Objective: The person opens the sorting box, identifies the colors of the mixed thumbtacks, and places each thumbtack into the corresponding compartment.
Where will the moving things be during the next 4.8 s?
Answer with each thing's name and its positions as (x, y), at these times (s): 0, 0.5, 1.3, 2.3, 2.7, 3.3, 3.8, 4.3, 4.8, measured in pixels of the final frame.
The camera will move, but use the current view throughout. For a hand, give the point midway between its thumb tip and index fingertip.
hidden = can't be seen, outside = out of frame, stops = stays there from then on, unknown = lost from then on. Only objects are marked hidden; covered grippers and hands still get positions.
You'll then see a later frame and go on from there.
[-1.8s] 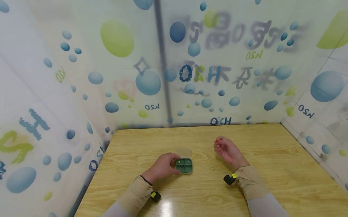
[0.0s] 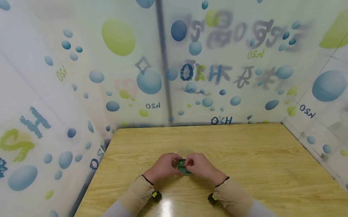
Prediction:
green thumbtack: (213, 168) (213, 168) (213, 168) (213, 168) (213, 168) (213, 168) (211, 167) (210, 166) (206, 160)
right hand: (184, 168) (182, 168) (181, 167) (188, 164) (200, 161) (207, 165) (209, 168) (208, 166) (204, 160)

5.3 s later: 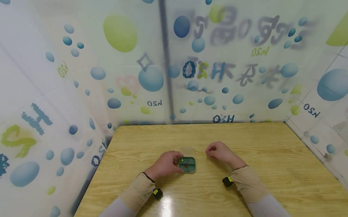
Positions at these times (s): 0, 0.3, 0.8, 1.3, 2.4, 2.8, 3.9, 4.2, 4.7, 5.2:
green thumbtack: (206, 153) (206, 150) (211, 147) (215, 144) (215, 143) (211, 146) (193, 161) (192, 164) stops
right hand: (204, 153) (204, 150) (207, 147) (213, 144) (214, 142) (208, 145) (190, 161) stops

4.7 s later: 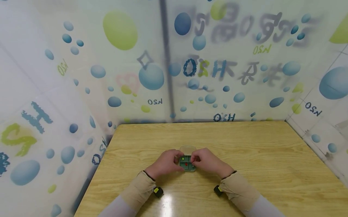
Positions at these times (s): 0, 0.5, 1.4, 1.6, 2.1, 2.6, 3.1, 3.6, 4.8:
left hand: (181, 164) (182, 164) (180, 164) (179, 161) (181, 158) (181, 158) (178, 153) stops
right hand: (189, 163) (190, 163) (195, 154) (196, 153) (195, 154) (193, 151) (193, 150) stops

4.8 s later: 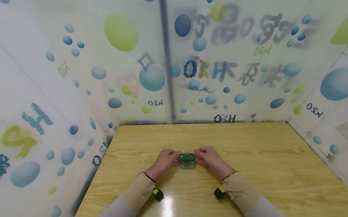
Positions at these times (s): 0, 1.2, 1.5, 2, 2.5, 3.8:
left hand: (178, 154) (180, 160) (180, 161) (179, 160) (167, 147) (168, 143)
right hand: (191, 153) (190, 159) (190, 159) (190, 157) (206, 144) (203, 139)

